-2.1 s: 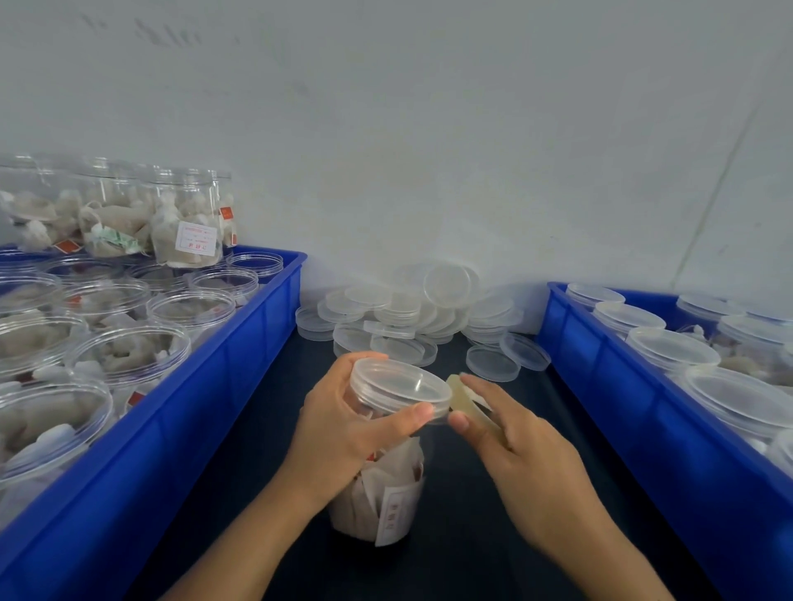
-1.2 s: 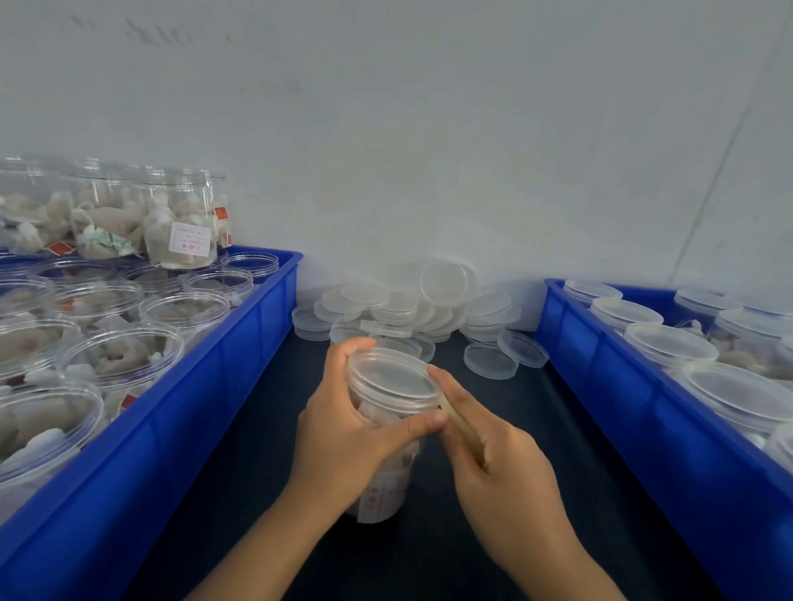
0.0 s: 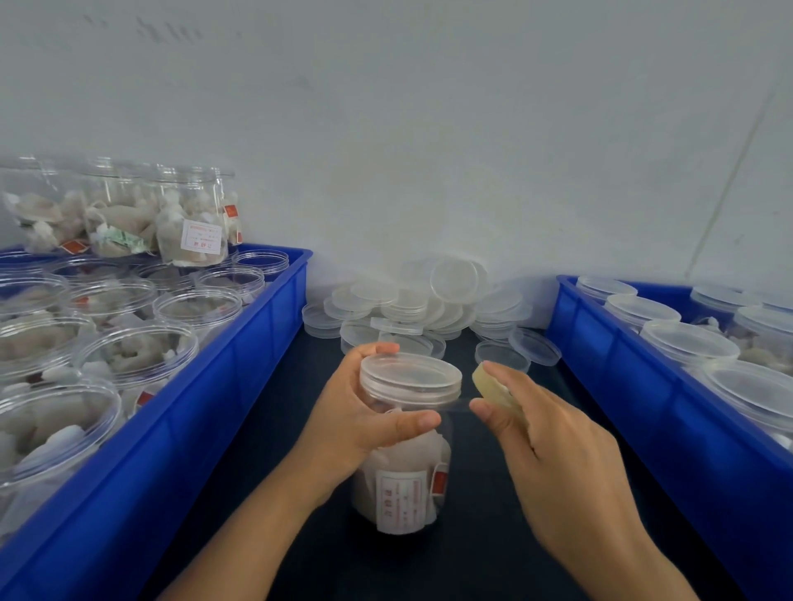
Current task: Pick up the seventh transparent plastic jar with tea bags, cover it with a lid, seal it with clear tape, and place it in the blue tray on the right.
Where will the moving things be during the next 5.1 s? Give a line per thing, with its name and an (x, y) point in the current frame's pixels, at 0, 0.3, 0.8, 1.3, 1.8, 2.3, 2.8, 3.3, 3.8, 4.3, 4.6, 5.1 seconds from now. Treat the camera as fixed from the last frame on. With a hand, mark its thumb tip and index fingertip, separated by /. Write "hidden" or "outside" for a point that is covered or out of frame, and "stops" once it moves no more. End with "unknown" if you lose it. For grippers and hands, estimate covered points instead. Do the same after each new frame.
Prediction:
clear lidded jar of tea bags: (404, 449) (402, 445) (403, 451) (403, 452) (407, 454) (390, 453) (394, 455) (406, 431) (388, 437) (398, 450) (398, 451) (401, 438)
roll of clear tape: (499, 397) (499, 399) (497, 403) (487, 409) (483, 418) (479, 426) (487, 420) (463, 403) (470, 404) (478, 408) (484, 404) (483, 413)
left hand: (435, 435)/(407, 350) (432, 418)/(397, 344) (433, 431)/(406, 352) (412, 403)/(411, 356) (465, 424)/(393, 331) (421, 447)/(400, 350) (412, 460)/(391, 357) (441, 407)/(386, 326) (421, 425)/(400, 356) (426, 434)/(420, 368) (428, 435)/(428, 367) (420, 443)/(399, 357)
right hand: (483, 399)/(483, 380) (478, 395)/(480, 397) (488, 407)/(458, 338) (464, 399)/(448, 344) (469, 411)/(438, 367) (439, 423)/(429, 370) (444, 418)/(442, 357) (461, 398)/(441, 349) (457, 405)/(439, 371) (467, 411)/(434, 358) (459, 417)/(435, 366) (453, 403)/(437, 360)

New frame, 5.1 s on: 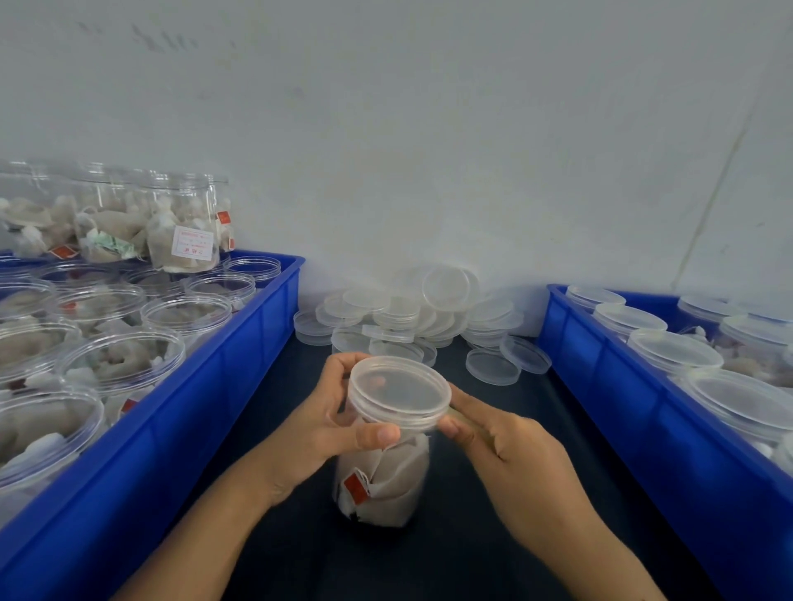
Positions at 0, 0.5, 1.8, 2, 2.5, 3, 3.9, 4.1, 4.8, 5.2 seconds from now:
clear lidded jar of tea bags: (388, 446) (392, 445) (391, 458) (392, 458) (394, 457) (392, 459) (393, 458) (394, 456) (395, 459) (398, 473)
roll of clear tape: (468, 421) hidden (500, 403) (510, 398) (503, 409) (501, 406) (499, 407) (497, 405) (497, 405) (487, 394)
left hand: (405, 451)/(388, 365) (464, 435)/(398, 333) (464, 426)/(428, 353) (468, 421)/(425, 347) (466, 414)/(429, 347) (463, 420)/(426, 357) (462, 419)/(423, 354) (461, 416)/(421, 355) (461, 415)/(421, 355) (470, 436)/(436, 370)
right hand: (440, 411)/(424, 368) (445, 420)/(423, 360) (480, 436)/(482, 436) (474, 421)/(487, 434) (461, 395)/(476, 427) (459, 382)/(470, 413) (463, 381)/(464, 408) (461, 379)/(459, 401) (466, 367)/(467, 384) (501, 370)/(502, 366)

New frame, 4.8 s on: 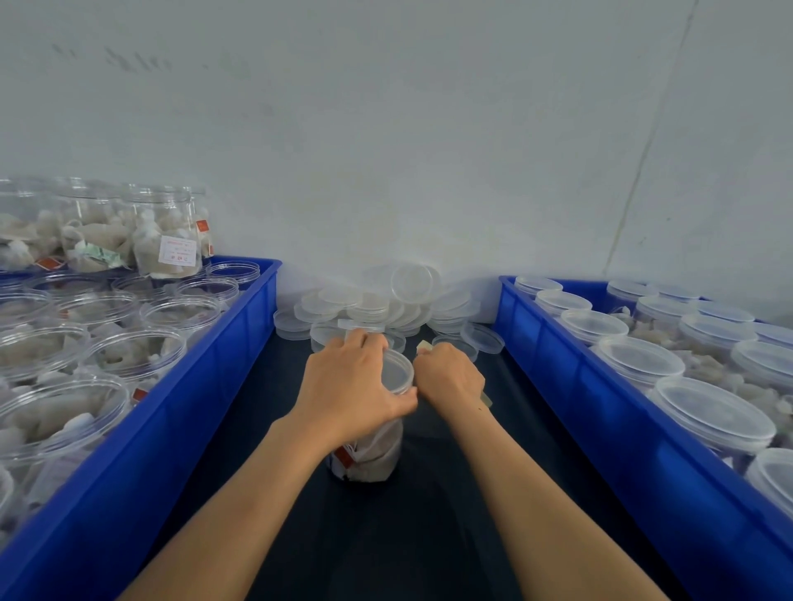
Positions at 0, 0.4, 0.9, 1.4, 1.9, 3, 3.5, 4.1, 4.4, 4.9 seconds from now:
roll of clear tape: (451, 373) (443, 365) (433, 355) (448, 374) (452, 413) stops
left hand: (422, 382)/(389, 337) (428, 395)/(401, 348) (427, 389)/(400, 339) (422, 385)/(399, 342) (410, 379)/(390, 339) (405, 387)/(388, 341) (412, 394)/(395, 345) (409, 395)/(393, 341) (429, 422)/(381, 303) (391, 433)/(369, 363)
right hand: (427, 347)/(430, 362) (457, 349)/(459, 346) (430, 357)/(426, 366) (441, 369)/(448, 391) (417, 371)/(408, 364) (400, 371)/(389, 382) (400, 370)/(391, 381) (400, 355)/(376, 350) (413, 350)/(381, 349) (354, 401)/(404, 343)

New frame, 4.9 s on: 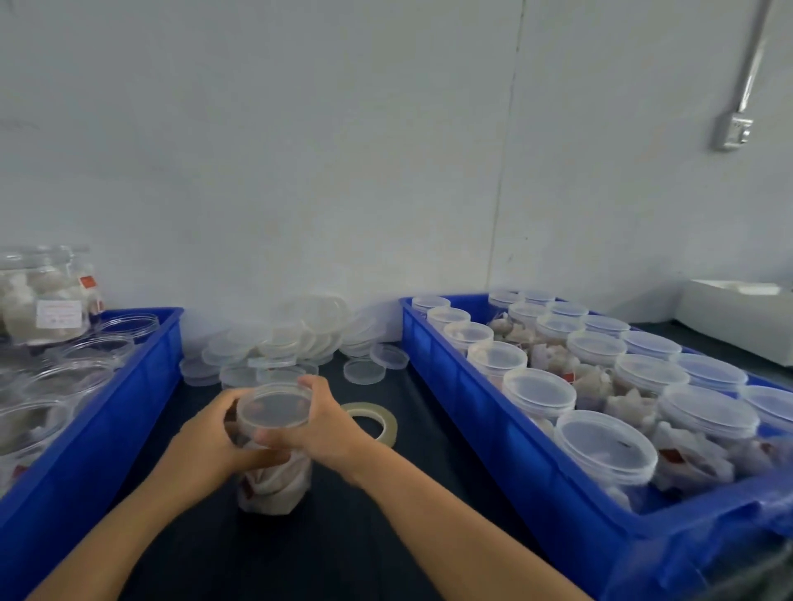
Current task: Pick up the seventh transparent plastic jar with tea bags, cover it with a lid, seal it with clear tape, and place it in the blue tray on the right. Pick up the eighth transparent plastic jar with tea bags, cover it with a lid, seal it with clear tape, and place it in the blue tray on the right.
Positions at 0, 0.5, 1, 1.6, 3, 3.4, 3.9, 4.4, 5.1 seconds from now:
clear lidded jar of tea bags: (275, 451) (392, 300) (469, 269) (466, 312) hidden hidden hidden hidden hidden
clear labelled jar of tea bags: (43, 297) (43, 297) (43, 297) (43, 297) (43, 297) (43, 297) (43, 298) (63, 276) (264, 356)
left hand: (293, 459)/(268, 399) (412, 297)/(374, 266) (469, 273)/(453, 245) (461, 304)/(456, 300) (266, 336)/(270, 337) (99, 324)/(117, 334) (49, 315)/(5, 315) (95, 269)/(35, 264) (295, 356)/(236, 357)
right hand: (250, 436)/(300, 375) (370, 289)/(398, 237) (450, 262)/(482, 232) (451, 307)/(480, 291) (290, 339)/(267, 332) (169, 335)/(148, 330) (100, 277)/(97, 290) (104, 267)/(84, 280) (286, 349)/(276, 345)

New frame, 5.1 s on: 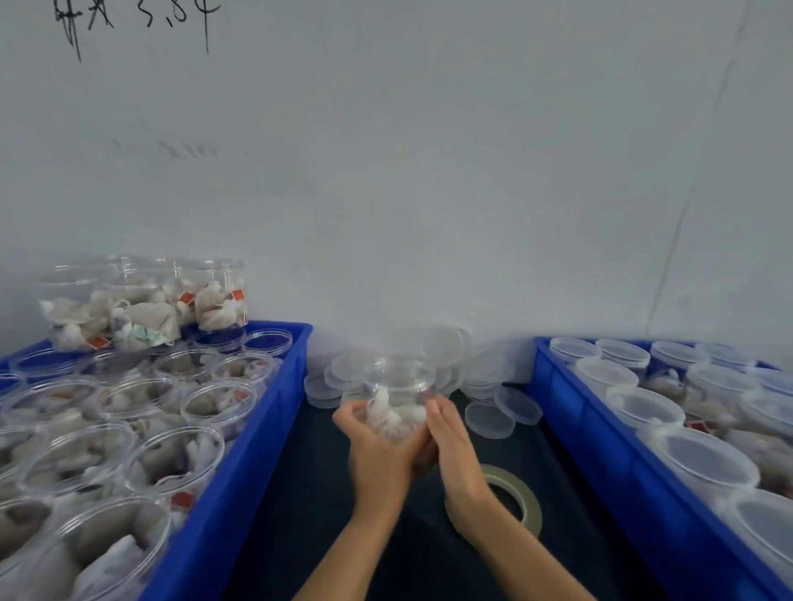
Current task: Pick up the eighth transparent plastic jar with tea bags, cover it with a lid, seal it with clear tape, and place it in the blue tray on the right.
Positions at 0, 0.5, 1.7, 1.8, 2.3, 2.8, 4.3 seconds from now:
roll of clear tape: (496, 506) (496, 506) (490, 510) (487, 511) (484, 520) stops
clear labelled jar of tea bags: (399, 406) (389, 461) (397, 470) (392, 468) (382, 466) (383, 467) (412, 466)
translucent round plastic lid: (489, 419) (489, 419) (489, 419) (489, 419) (484, 415) (489, 416) (449, 430)
left hand: (435, 414)/(371, 404) (418, 480)/(368, 440) (438, 497)/(373, 436) (432, 489)/(370, 435) (410, 473)/(362, 435) (415, 484)/(368, 431) (430, 501)/(362, 417)
right hand: (425, 405)/(412, 395) (409, 477)/(410, 442) (463, 501)/(469, 509) (476, 474)/(477, 480) (472, 425)/(479, 417) (504, 401)/(498, 412) (414, 438)/(434, 371)

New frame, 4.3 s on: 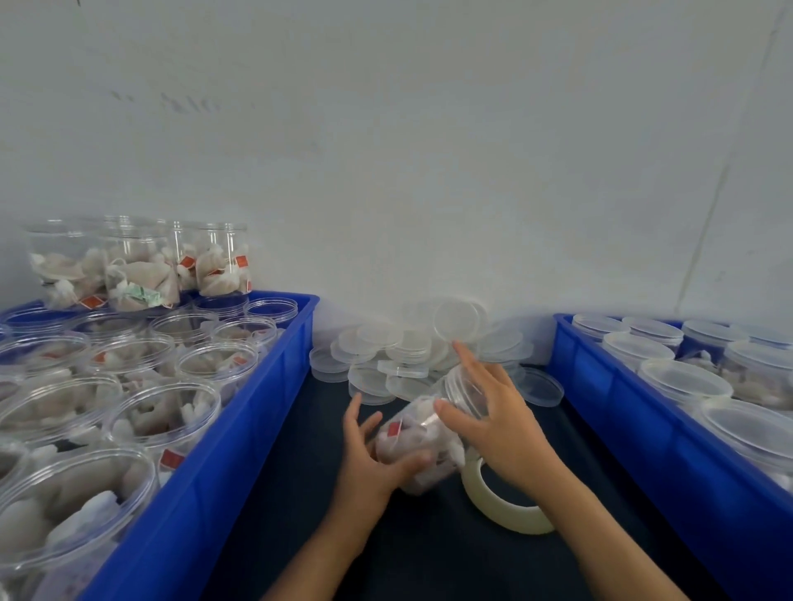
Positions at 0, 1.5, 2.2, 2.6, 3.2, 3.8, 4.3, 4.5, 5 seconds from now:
clear labelled jar of tea bags: (428, 434) (404, 434) (395, 436) (397, 455) (407, 427) (402, 429) (420, 415) (419, 435) (394, 427)
translucent round plastic lid: (470, 394) (451, 412) (440, 415) (430, 442) (463, 413) (453, 403) (459, 368) (418, 395) (393, 390)
left hand: (448, 470)/(372, 382) (362, 405)/(413, 440) (358, 406)/(405, 435) (373, 406)/(427, 455) (394, 428)/(393, 397) (381, 409)/(408, 410) (443, 481)/(385, 399) (457, 496)/(412, 420) (435, 474)/(371, 402)
right hand: (430, 401)/(454, 330) (427, 414)/(415, 355) (420, 412)/(406, 358) (406, 443)/(382, 384) (447, 359)/(428, 366) (440, 385)/(426, 355) (429, 372)/(434, 339) (385, 414)/(396, 371) (486, 515)/(487, 469)

